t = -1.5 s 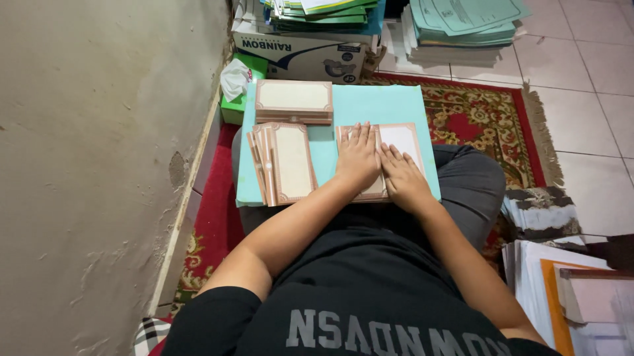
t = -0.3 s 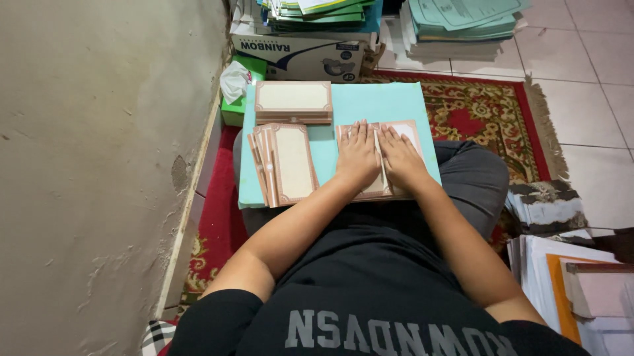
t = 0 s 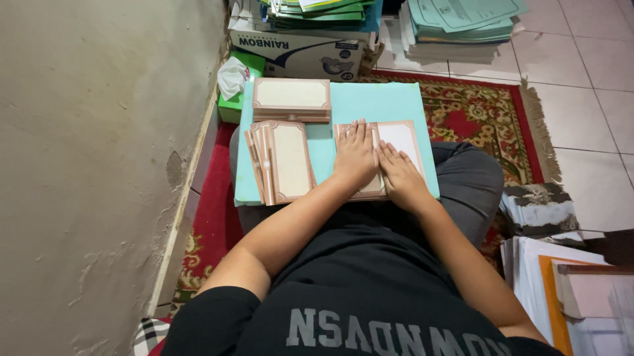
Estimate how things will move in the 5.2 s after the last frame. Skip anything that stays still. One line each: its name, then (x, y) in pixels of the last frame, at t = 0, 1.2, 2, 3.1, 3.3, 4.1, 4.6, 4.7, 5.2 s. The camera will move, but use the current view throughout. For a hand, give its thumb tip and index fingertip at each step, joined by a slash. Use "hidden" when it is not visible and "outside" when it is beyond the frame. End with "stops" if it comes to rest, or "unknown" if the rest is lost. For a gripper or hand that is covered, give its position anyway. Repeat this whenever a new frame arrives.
left hand: (374, 149)/(370, 126) (371, 149)/(369, 126) (371, 149)/(369, 126) (373, 150)/(367, 126) (372, 150)/(368, 126) (377, 143)/(374, 122) (381, 157)/(380, 135) (382, 151)/(383, 131) (376, 205)/(388, 169)
right hand: (385, 173)/(376, 148) (380, 149)/(375, 124) (381, 152)/(371, 126) (388, 180)/(376, 153) (382, 154)/(375, 128) (384, 161)/(379, 138) (384, 163)/(385, 139) (385, 161)/(386, 138) (401, 156)/(402, 133)

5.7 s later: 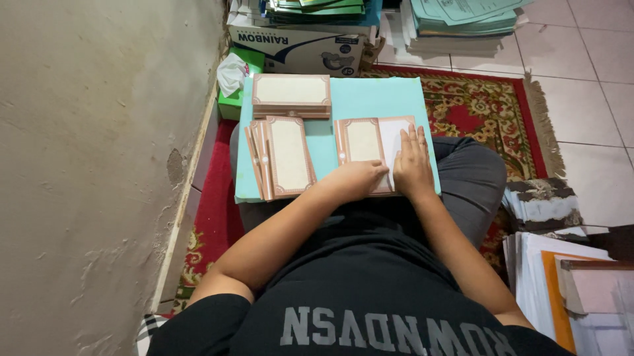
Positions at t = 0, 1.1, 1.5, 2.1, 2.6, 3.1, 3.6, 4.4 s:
brown-bordered invitation card: (363, 154) (289, 153) stops
brown-bordered invitation card: (391, 150) (391, 150) (391, 150) (391, 150) (391, 150) (373, 151) (357, 141) (323, 148)
left hand: (375, 180)/(385, 174) (378, 233)/(371, 236) (412, 208)/(399, 209) (390, 173)/(387, 145) stops
right hand: (400, 153)/(402, 131) (399, 152)/(398, 134) (397, 153)/(395, 135) (401, 155)/(405, 138) (405, 153)/(419, 138) (415, 159)/(421, 159) (425, 158)/(428, 141) (417, 152)/(414, 136)

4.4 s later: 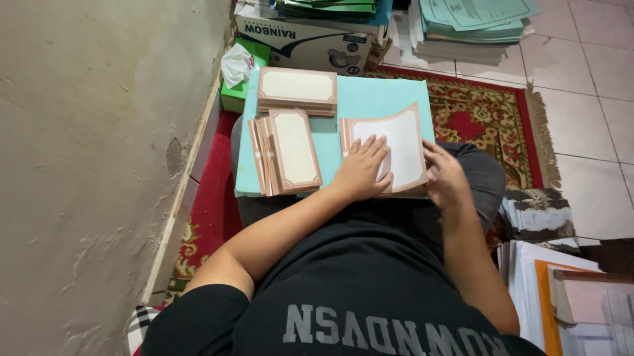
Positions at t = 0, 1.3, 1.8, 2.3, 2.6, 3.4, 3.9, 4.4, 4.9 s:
left hand: (391, 176)/(389, 150) (392, 155)/(387, 155) (383, 160)/(384, 147) (388, 172)/(390, 153) (394, 182)/(394, 153) (391, 179)/(388, 147) (391, 177)/(390, 149) (395, 178)/(389, 147) (391, 184)/(387, 146)
right hand: (421, 156)/(419, 140) (394, 167)/(399, 144) (419, 177)/(422, 148) (430, 151)/(415, 150) (424, 154)/(412, 148) (409, 163)/(402, 147) (417, 156)/(404, 149) (433, 158)/(414, 149) (422, 161)/(400, 154)

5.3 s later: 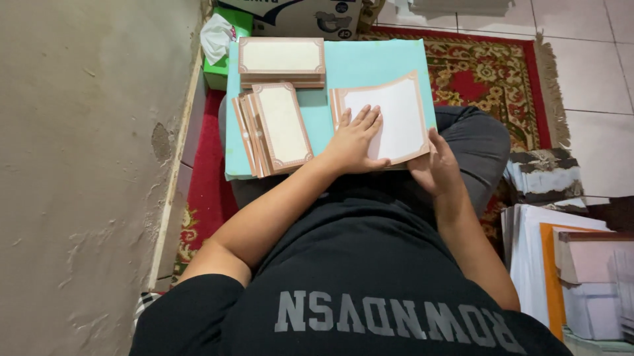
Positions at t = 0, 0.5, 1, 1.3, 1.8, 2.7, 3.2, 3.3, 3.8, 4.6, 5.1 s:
brown-bordered invitation card: (381, 124) (374, 124) (363, 124) (360, 130) stops
left hand: (388, 164)/(380, 117) (385, 164)/(382, 119) (379, 126)/(384, 99) (375, 133)/(379, 102) (377, 121)/(373, 95) (373, 121)/(368, 96) stops
right hand: (430, 125)/(405, 114) (396, 137)/(373, 134) (347, 175)/(350, 146) (361, 172)/(354, 154) (387, 162)/(380, 133) (384, 135)/(377, 108) (387, 146)/(379, 115) (387, 143)/(378, 113) (383, 124)/(375, 96) (382, 133)/(372, 106) (379, 127)/(375, 100)

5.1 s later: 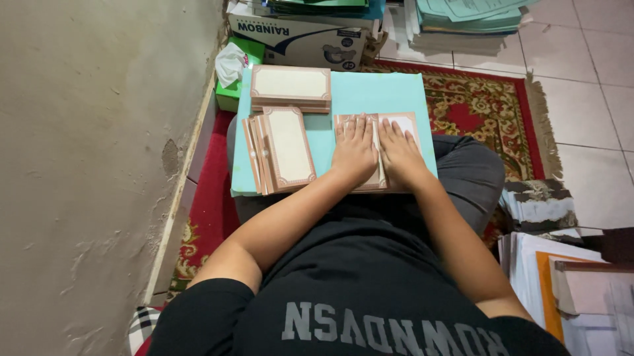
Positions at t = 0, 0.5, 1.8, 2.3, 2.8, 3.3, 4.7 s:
right hand: (382, 151)/(378, 126) (388, 180)/(383, 152) (387, 172)/(382, 147) (390, 177)/(384, 149) (383, 153)/(380, 127) (383, 155)/(378, 129) (385, 146)/(374, 120)

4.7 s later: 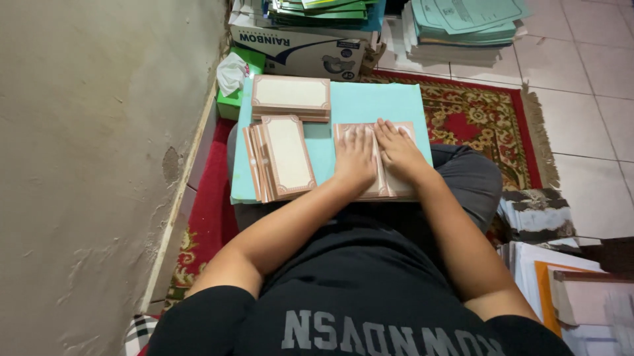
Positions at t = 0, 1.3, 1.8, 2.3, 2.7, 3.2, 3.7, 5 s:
brown-bordered invitation card: (359, 161) (363, 157) (366, 156) (291, 148) stops
brown-bordered invitation card: (404, 138) (404, 138) (404, 138) (404, 138) (404, 138) (404, 138) (404, 138) (381, 154)
left hand: (375, 157)/(370, 132) (376, 200)/(389, 177) (377, 173)/(392, 157) (325, 169)/(322, 152) (399, 261)/(398, 247) (418, 219)/(415, 215) (390, 177)/(393, 152) (390, 176)/(387, 150)
right hand: (385, 152)/(374, 126) (402, 148)/(394, 150) (400, 148)/(393, 150) (400, 151)/(393, 153) (396, 153)/(391, 153) (397, 150)/(391, 152) (405, 149)/(398, 150) (423, 145)/(418, 140)

